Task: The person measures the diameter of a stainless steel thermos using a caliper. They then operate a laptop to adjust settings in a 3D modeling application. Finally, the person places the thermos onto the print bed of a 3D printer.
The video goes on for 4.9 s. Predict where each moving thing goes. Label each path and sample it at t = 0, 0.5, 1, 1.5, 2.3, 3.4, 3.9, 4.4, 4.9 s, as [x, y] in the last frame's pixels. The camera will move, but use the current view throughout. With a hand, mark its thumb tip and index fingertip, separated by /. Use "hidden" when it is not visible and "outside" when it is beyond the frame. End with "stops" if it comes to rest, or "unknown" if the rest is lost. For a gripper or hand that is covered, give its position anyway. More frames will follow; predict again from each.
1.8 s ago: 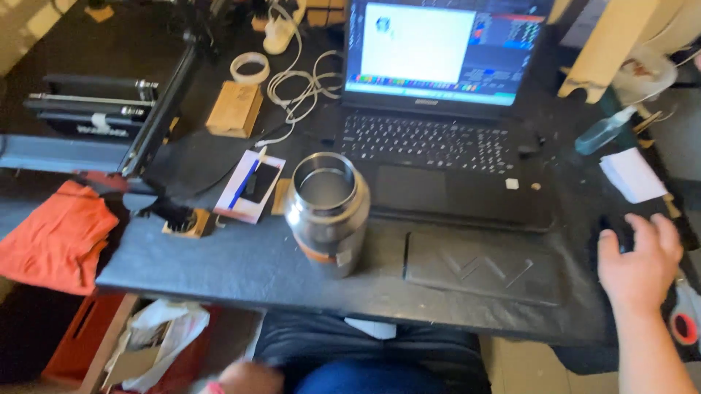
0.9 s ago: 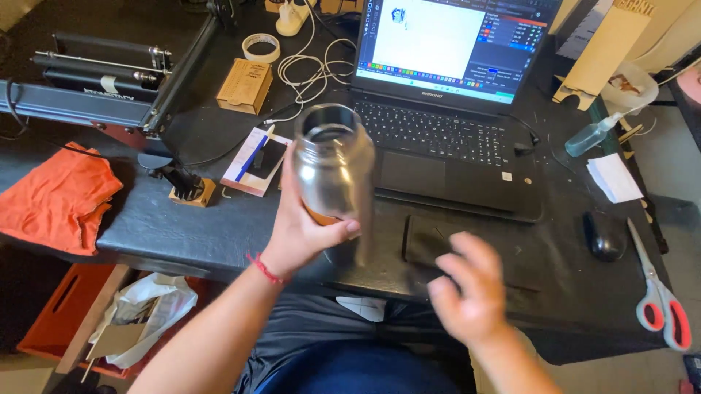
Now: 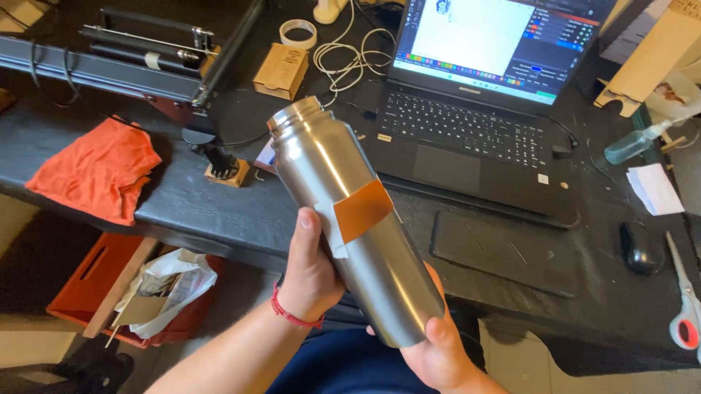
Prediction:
stainless steel thermos with orange tape: [357, 224] [344, 241] [354, 280] [361, 341] [364, 358] [338, 292] [333, 259] [328, 261] [315, 274]
left hand: [305, 214]/[353, 187] [295, 252]/[323, 205] [285, 284]/[249, 215] [348, 356]/[364, 309] [349, 373]/[358, 302] [232, 293]/[219, 223] [308, 317]/[307, 235] [269, 282]/[298, 225] [301, 300]/[306, 268]
right hand: [431, 321]/[406, 264] [423, 345]/[411, 268] [447, 360]/[440, 285] [448, 378]/[431, 316] [443, 365]/[416, 317] unknown

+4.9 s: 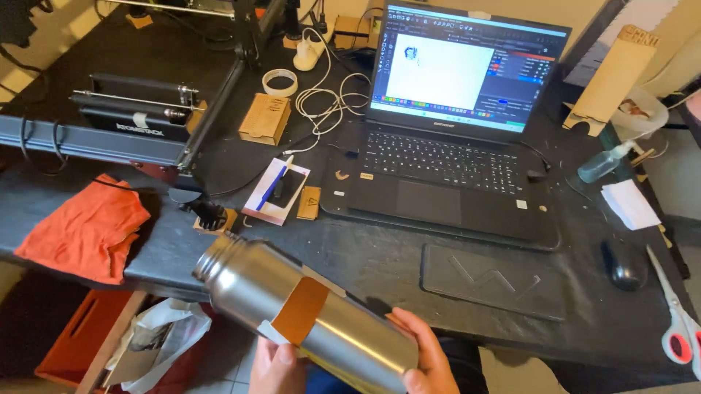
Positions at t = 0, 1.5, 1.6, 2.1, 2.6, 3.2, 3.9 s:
stainless steel thermos with orange tape: [307, 314] [237, 106] [160, 71] [83, 70] [74, 63] stops
left hand: [288, 349]/[294, 312] [134, 219]/[139, 215] [126, 210]/[135, 211] [151, 211]/[153, 214] [139, 211]/[149, 219] stops
right hand: [411, 375]/[396, 312] [290, 206]/[290, 86] [231, 160]/[222, 44] [137, 110]/[132, 48] [119, 99]/[120, 48] [127, 99]/[122, 50] [127, 98]/[117, 39]

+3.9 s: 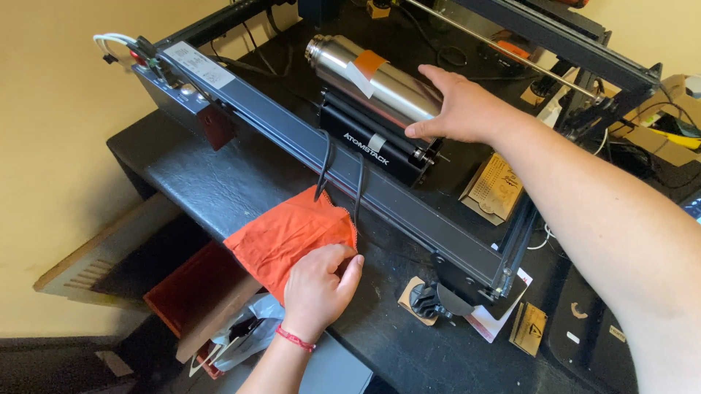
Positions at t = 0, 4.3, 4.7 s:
stainless steel thermos with orange tape: [373, 79] [410, 102] [410, 102]
left hand: [358, 260]/[356, 264] [450, 105]/[478, 48] [451, 341]/[447, 312]
right hand: [408, 136]/[421, 63] outside outside

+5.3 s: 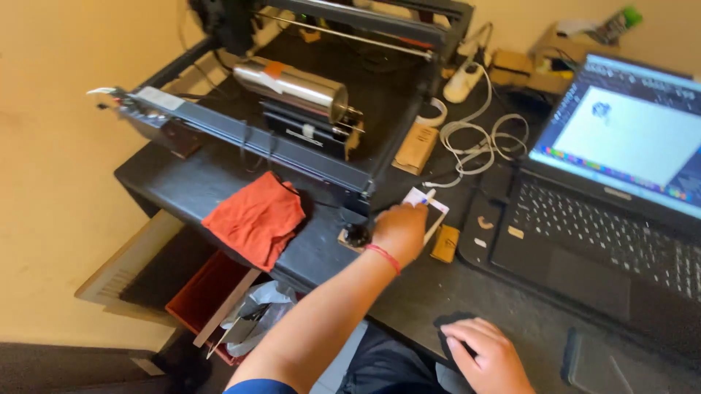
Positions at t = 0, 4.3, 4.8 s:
small dark green stick-shaped tool: hidden [296, 44] [444, 217]
right hand: [451, 336]/[444, 330] [304, 51]/[301, 48] [439, 220]/[434, 212]

